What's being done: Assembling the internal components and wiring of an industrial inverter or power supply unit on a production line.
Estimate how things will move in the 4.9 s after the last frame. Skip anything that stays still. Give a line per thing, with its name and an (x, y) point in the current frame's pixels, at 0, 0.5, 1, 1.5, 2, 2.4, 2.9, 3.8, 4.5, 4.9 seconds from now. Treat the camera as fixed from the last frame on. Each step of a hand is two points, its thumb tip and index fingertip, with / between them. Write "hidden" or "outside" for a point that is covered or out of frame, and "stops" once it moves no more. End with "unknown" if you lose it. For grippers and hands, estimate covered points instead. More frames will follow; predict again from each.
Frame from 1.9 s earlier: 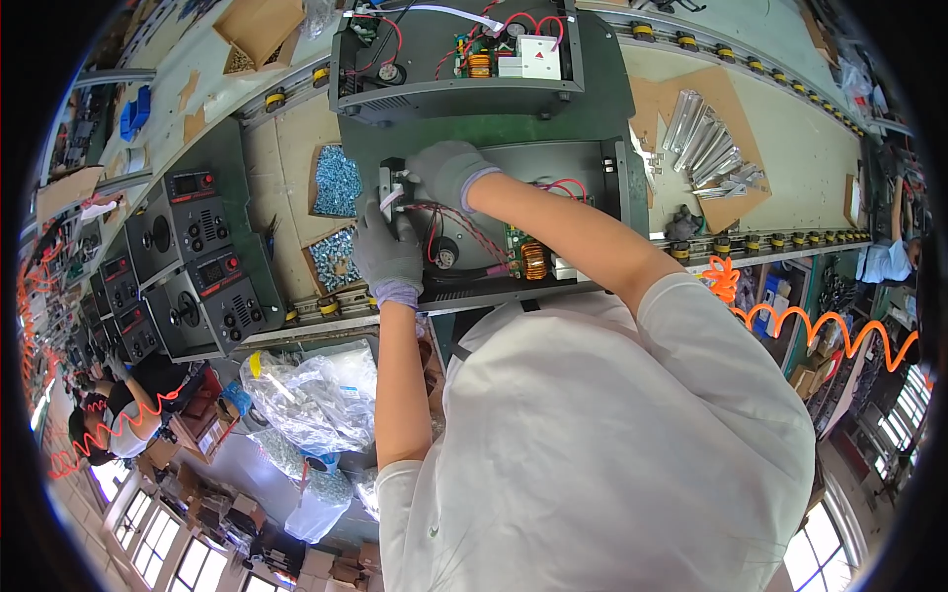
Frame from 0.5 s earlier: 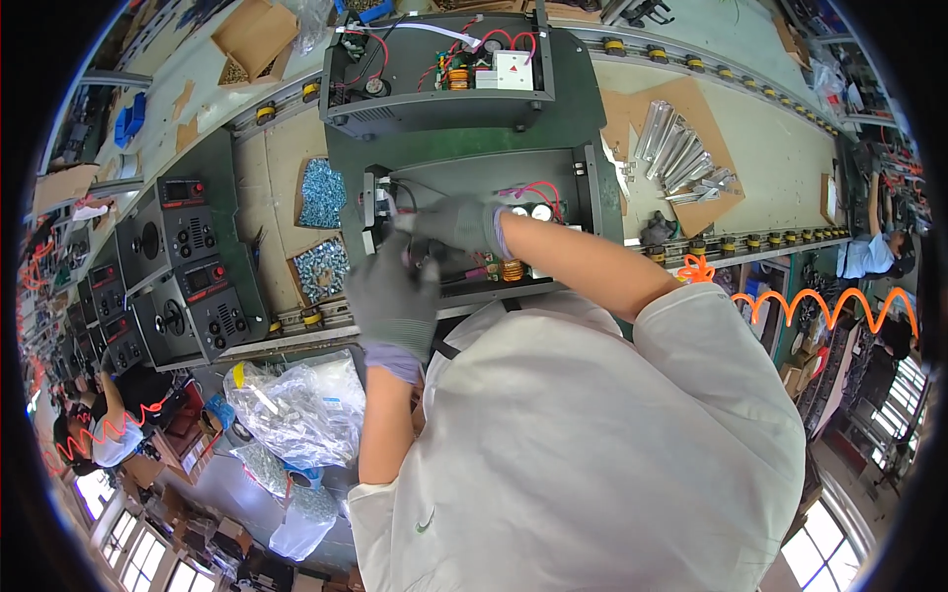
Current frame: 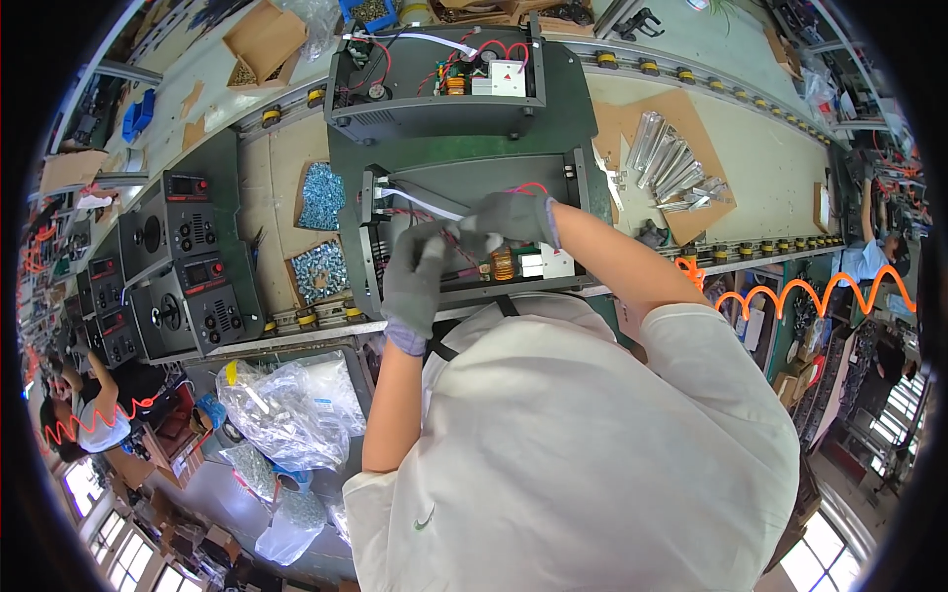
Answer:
white ribbon cable: (430, 207) (437, 214) (429, 226) (413, 214) (406, 204) (410, 209) (409, 211) (410, 206) (443, 220) (443, 220)
left hand: (448, 241)/(447, 227) (444, 213)/(449, 222) (465, 262)/(457, 243) (472, 246)/(456, 235) (467, 245)/(458, 239) (466, 246)/(455, 238) (464, 250)/(451, 243) (465, 247)/(452, 243) (524, 246)/(517, 222) (570, 258)/(573, 239)
right hand: (459, 238)/(465, 247) (492, 230)/(489, 231) (479, 236)/(471, 237) (479, 232)/(473, 223) (535, 209)/(530, 194) (566, 216)/(568, 202) (567, 217)/(567, 204) (568, 214)/(568, 204) (615, 222)/(605, 211) (604, 226)/(591, 217)

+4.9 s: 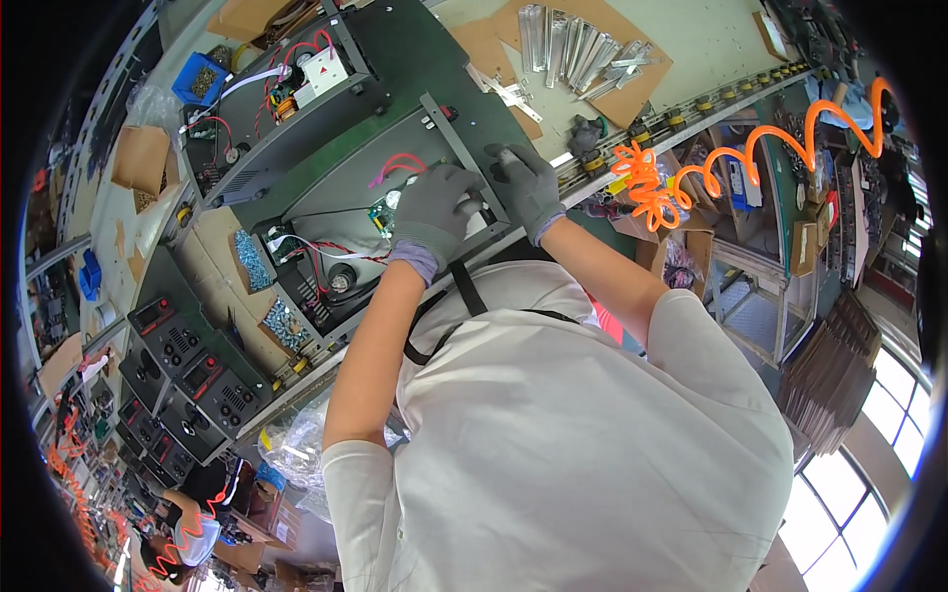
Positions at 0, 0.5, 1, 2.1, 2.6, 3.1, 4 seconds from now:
open dark metal inverter chassis: (381, 222) (381, 222) (381, 222) (382, 220) (380, 218) (380, 220) (388, 248)
red wires with pink terminals: (397, 161) (397, 161) (397, 161) (396, 161) (394, 158) (415, 197) (454, 269)
left hand: (481, 208)/(475, 187) (446, 206)/(464, 190) (482, 217)/(479, 206) (430, 176)/(418, 174) (414, 166)/(410, 158) (413, 160)/(407, 145) (366, 168)/(354, 185)
right hand: (507, 155)/(491, 150) (514, 155)/(499, 149) (507, 161)/(493, 155) (441, 176)/(433, 160) (439, 166)/(437, 158) (436, 160)/(428, 154) (456, 191)/(459, 187)

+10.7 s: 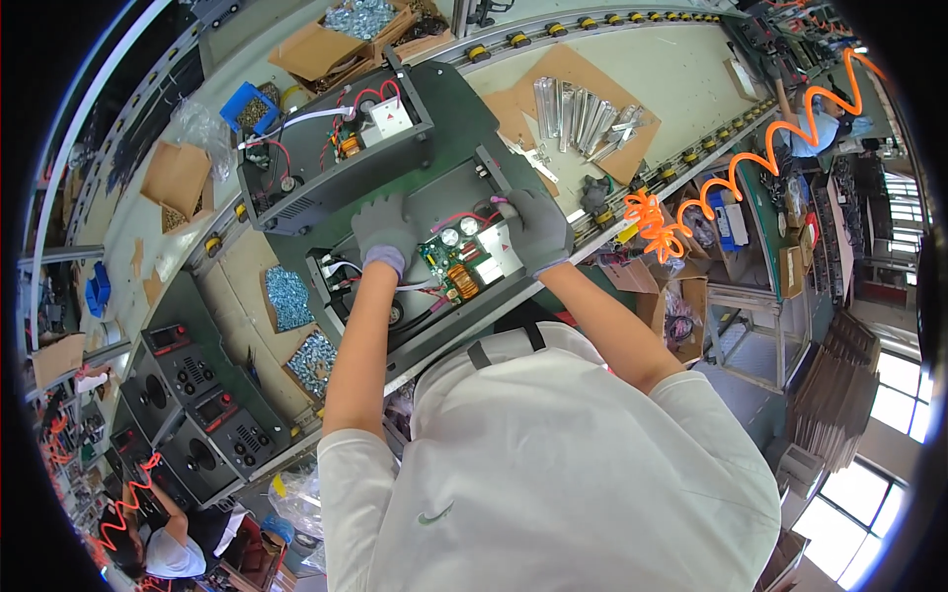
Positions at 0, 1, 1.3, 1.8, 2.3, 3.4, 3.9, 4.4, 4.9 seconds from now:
red wires with pink terminals: (459, 218) (483, 196) (479, 175) (478, 180) (481, 180) (484, 176) (484, 173) (462, 183) (463, 181)
left hand: (409, 220)/(399, 204) (480, 199)/(476, 186) (470, 188)/(472, 181) (470, 183)/(467, 178) (470, 192)/(468, 184) (475, 184)/(474, 183) (475, 182)/(476, 171) (516, 211)/(515, 193) (500, 211)/(491, 199)
right hand: (505, 209)/(500, 196) (497, 198)/(492, 182) (507, 187)/(505, 173) (505, 182)/(507, 172) (504, 183)/(505, 172) (499, 186)/(500, 174) (504, 184)/(505, 173) (518, 199)/(515, 187) (506, 185)/(502, 166)

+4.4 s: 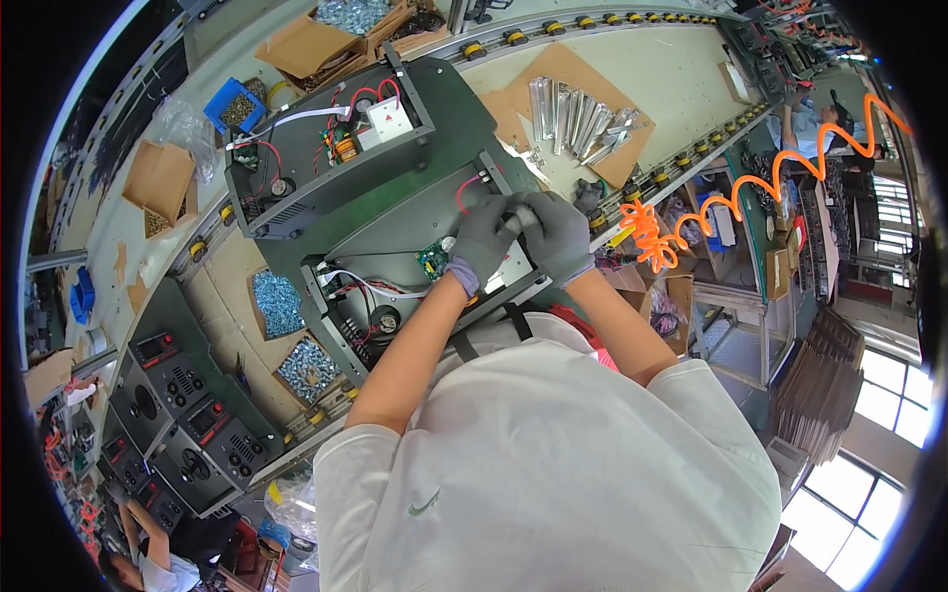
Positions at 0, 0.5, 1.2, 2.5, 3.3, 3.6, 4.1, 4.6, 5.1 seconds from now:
open dark metal inverter chassis: (418, 266) (418, 266) (418, 266) (418, 266) (443, 297) (440, 299) (446, 291) stops
open dark metal inverter chassis: (329, 152) (329, 152) (329, 152) (329, 152) (329, 152) (327, 153) (375, 169) stops
red wires with pink terminals: (462, 189) (463, 188) (471, 188) (476, 191) (486, 232) stops
left hand: (517, 221)/(516, 202) (501, 221)/(492, 207) (464, 195)/(460, 192) (473, 198)/(466, 185) (336, 276)/(333, 269) (338, 276)/(331, 272) (317, 256)/(303, 245) (336, 197)/(321, 196) (336, 221)/(310, 205)
right hand: (522, 211)/(519, 198) (509, 195)/(505, 175) (504, 188)/(510, 168) (493, 197)/(497, 179) (425, 171)/(434, 146) (355, 176)/(357, 162) (409, 214)/(433, 199) (376, 162)/(378, 158) (312, 167)/(307, 176)

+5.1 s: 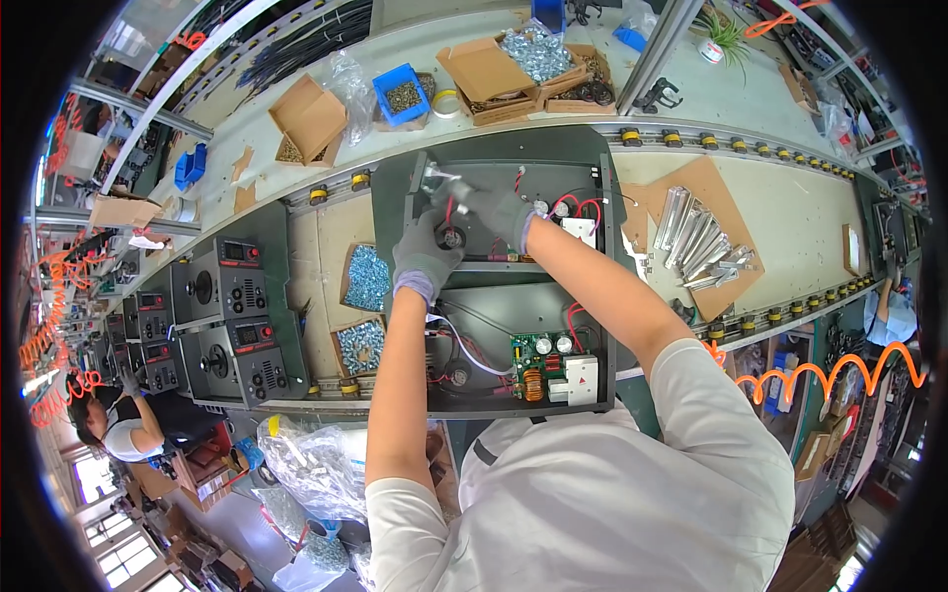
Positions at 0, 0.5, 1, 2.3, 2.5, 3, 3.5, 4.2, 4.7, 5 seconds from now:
twisted red and black wire: (518, 182) (518, 182) (518, 182) (518, 182) (518, 182) (480, 199) (490, 218) (475, 231) (482, 238) (485, 236)
left hand: (450, 242)/(433, 217) (397, 221)/(391, 215) (409, 222)/(398, 217) stops
right hand: (449, 190)/(442, 193) (452, 189)/(454, 184) (445, 201)/(449, 195) (465, 197)/(469, 190) (501, 232)/(497, 224) (489, 173)/(477, 176) (505, 207)/(525, 203) (449, 185)/(454, 177) (443, 196)/(446, 195) (442, 197)/(446, 195)

